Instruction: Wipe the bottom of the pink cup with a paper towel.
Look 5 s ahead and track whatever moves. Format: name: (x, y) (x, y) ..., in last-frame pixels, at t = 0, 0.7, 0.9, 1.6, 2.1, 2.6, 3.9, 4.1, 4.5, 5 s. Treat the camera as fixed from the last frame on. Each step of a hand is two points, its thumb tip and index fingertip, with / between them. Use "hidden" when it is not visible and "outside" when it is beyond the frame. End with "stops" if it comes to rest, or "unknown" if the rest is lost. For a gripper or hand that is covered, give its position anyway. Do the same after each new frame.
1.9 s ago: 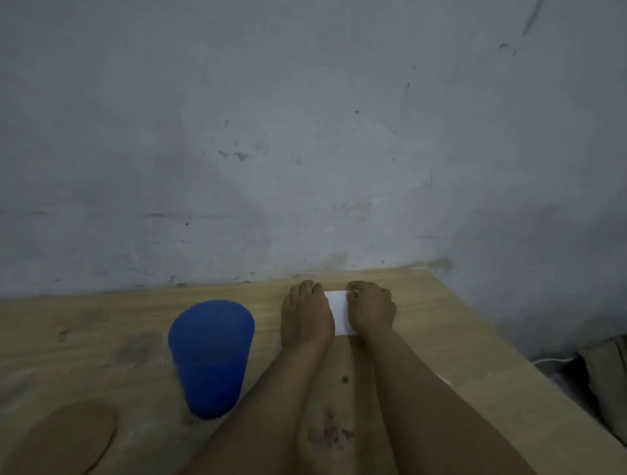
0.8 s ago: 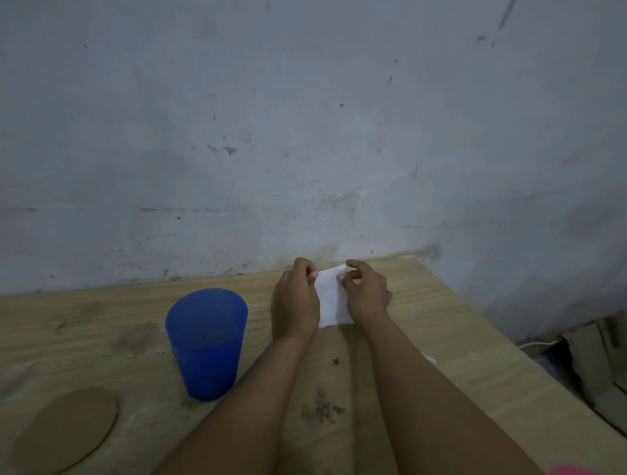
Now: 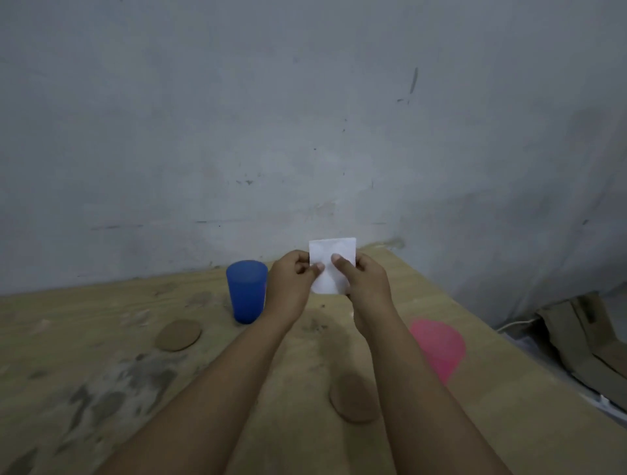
white paper towel: (332, 264) (465, 417) (493, 429) (494, 380) (474, 374) (451, 386) (448, 387) (450, 380) (443, 379) (438, 380)
pink plastic cup: (438, 351) (438, 351) (438, 351) (429, 359) (439, 336) (449, 333) (446, 341) (436, 331) (396, 323) (395, 324)
left hand: (320, 262)/(319, 264) (400, 401)/(402, 388) (415, 405)/(418, 393) (458, 387)/(417, 326) (466, 353)/(423, 307) (480, 353)/(434, 304) (474, 364)/(430, 309) (459, 351)/(419, 300) (414, 336)/(385, 297) (402, 350)/(391, 330)
right hand: (334, 257)/(332, 257) (477, 408)/(468, 403) (509, 430)/(502, 434) (504, 390)/(492, 380) (483, 393)/(467, 390) (452, 385)/(445, 372) (458, 376)/(444, 367) (461, 382)/(452, 375) (452, 387)/(444, 372) (444, 385)/(437, 372)

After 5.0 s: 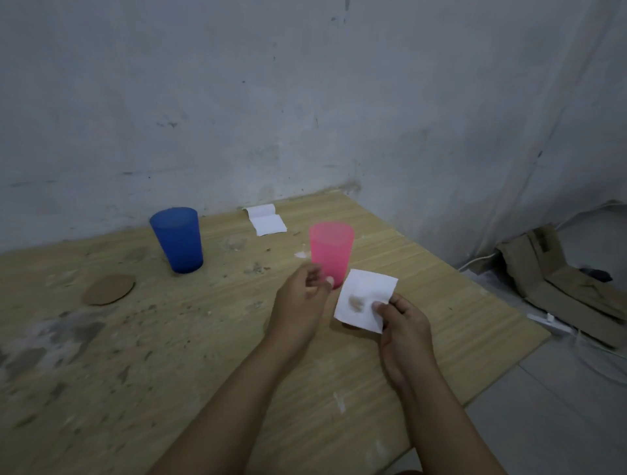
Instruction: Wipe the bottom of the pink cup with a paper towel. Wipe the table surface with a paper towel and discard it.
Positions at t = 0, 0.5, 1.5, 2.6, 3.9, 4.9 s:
white paper towel: (365, 301) (352, 311) (345, 320) (336, 322) (352, 313) (342, 310)
left hand: (329, 277)/(321, 260) (328, 315)/(325, 293) (325, 309)/(327, 306) (332, 309)/(332, 308) (353, 390)/(352, 345) (349, 391)/(349, 349)
right hand: (372, 305)/(364, 293) (358, 314)/(350, 297) (373, 299)/(351, 299) (349, 328)/(342, 319) (360, 315)/(357, 316) (349, 319)/(340, 308)

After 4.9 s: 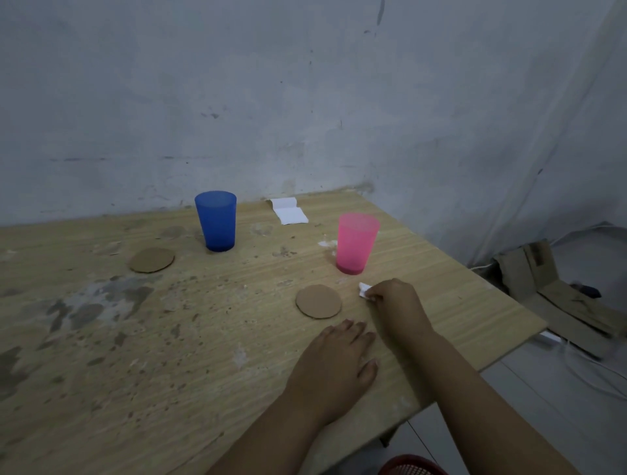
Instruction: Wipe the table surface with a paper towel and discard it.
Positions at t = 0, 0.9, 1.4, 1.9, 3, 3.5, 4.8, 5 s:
white paper towel: (365, 291) (368, 293) (364, 296) (362, 294) (354, 282) (354, 299) (365, 314) (368, 304)
left hand: (377, 354)/(375, 321) (376, 353)/(376, 321) (375, 352)/(370, 317) (374, 353)/(369, 316) (374, 350)/(370, 317) (374, 350)/(369, 317) (362, 339)/(360, 299) (340, 321)/(343, 284)
right hand: (372, 298)/(363, 289) (374, 301)/(369, 300) (366, 297)/(360, 295) (367, 300)/(359, 295) (360, 282)/(353, 280) (359, 305)/(350, 304) (370, 317)/(362, 314) (369, 302)/(360, 294)

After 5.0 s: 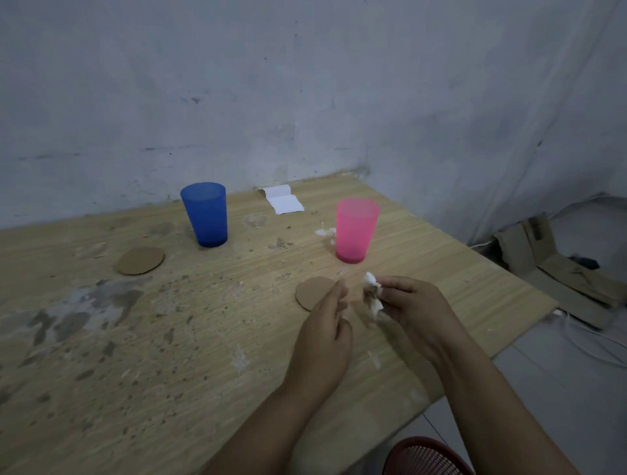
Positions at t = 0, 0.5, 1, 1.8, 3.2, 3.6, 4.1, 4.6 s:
white paper towel: (372, 295) (359, 312) (360, 309) (366, 317) (371, 288) (364, 282) (367, 283) (361, 269)
left hand: (344, 315)/(345, 276) (350, 303)/(354, 299) (350, 299)/(353, 297) (353, 317)/(360, 296) (375, 341)/(377, 309) stops
right hand: (373, 293)/(363, 285) (377, 300)/(354, 290) (364, 319)/(356, 304) (367, 315)/(369, 296) (386, 305)/(366, 286) (377, 294)/(359, 277) (374, 289)/(360, 271) (366, 269)/(362, 261)

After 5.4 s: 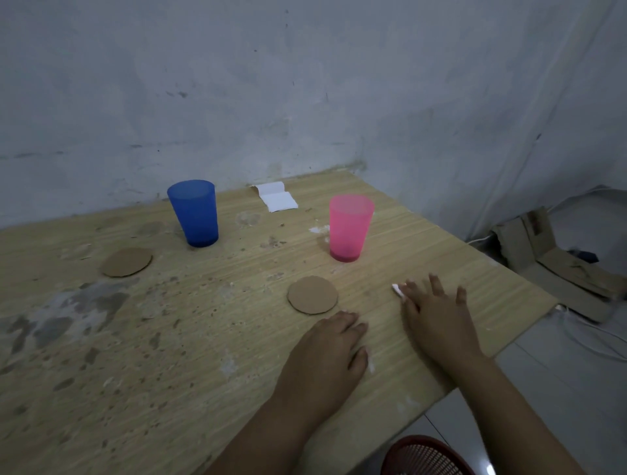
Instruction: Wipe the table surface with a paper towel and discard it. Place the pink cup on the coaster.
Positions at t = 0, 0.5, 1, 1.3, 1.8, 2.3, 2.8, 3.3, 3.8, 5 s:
white paper towel: (399, 291) (352, 285) (366, 314) (351, 313) (363, 305) (468, 349) (529, 470) hidden hidden hidden
left hand: (367, 343)/(371, 312) (367, 341)/(372, 310) (356, 317)/(354, 298) (346, 308)/(347, 308) (357, 314)/(368, 299) (478, 349)/(457, 338) outside/(527, 464) outside outside/(453, 465) (281, 308)/(272, 270)
right hand: (407, 296)/(396, 277) (359, 289)/(349, 273) (375, 300)/(357, 317) (357, 305)/(345, 303) (361, 302)/(351, 308) (480, 335)/(456, 330) (527, 466)/(522, 458) outside outside/(467, 472) (280, 300)/(268, 275)

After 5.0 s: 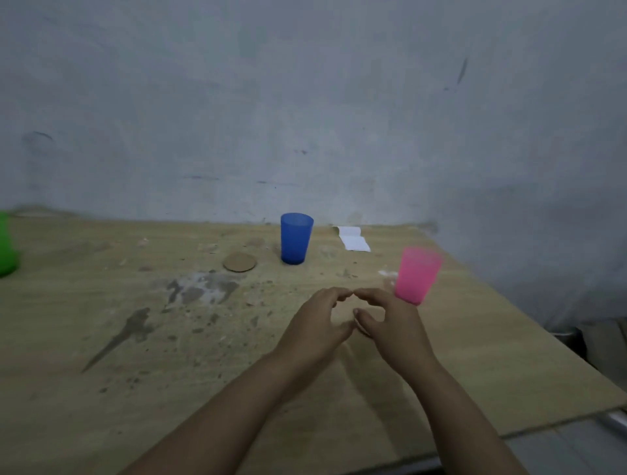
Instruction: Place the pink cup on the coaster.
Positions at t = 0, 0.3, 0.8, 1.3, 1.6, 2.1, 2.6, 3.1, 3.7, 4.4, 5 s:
pink plastic cup: (416, 275) (416, 275) (416, 275) (416, 275) (416, 275) (417, 272) (388, 245) (344, 179) (318, 192) (309, 205) (288, 208)
round cardboard coaster: (367, 323) (367, 323) (374, 324) (375, 323) (375, 324) (374, 322) (347, 276) (277, 187) (277, 223) (278, 237) (278, 236)
left hand: (355, 318)/(353, 288) (357, 323)/(357, 293) (376, 332)/(368, 297) (388, 334)/(369, 290) (386, 334)/(369, 290) (383, 332)/(368, 289) (354, 290)/(339, 251) (282, 195)/(266, 169) (283, 222)/(270, 204) (281, 237)/(267, 212) (278, 237)/(264, 211)
right hand: (356, 311)/(351, 291) (366, 316)/(361, 297) (392, 305)/(391, 292) (403, 299)/(429, 288) (398, 295)/(440, 286) (395, 283)/(427, 276) (370, 260)/(394, 245) (331, 192)/(350, 179) (308, 200)/(323, 192) (300, 213)/(313, 204) (279, 221)/(291, 206)

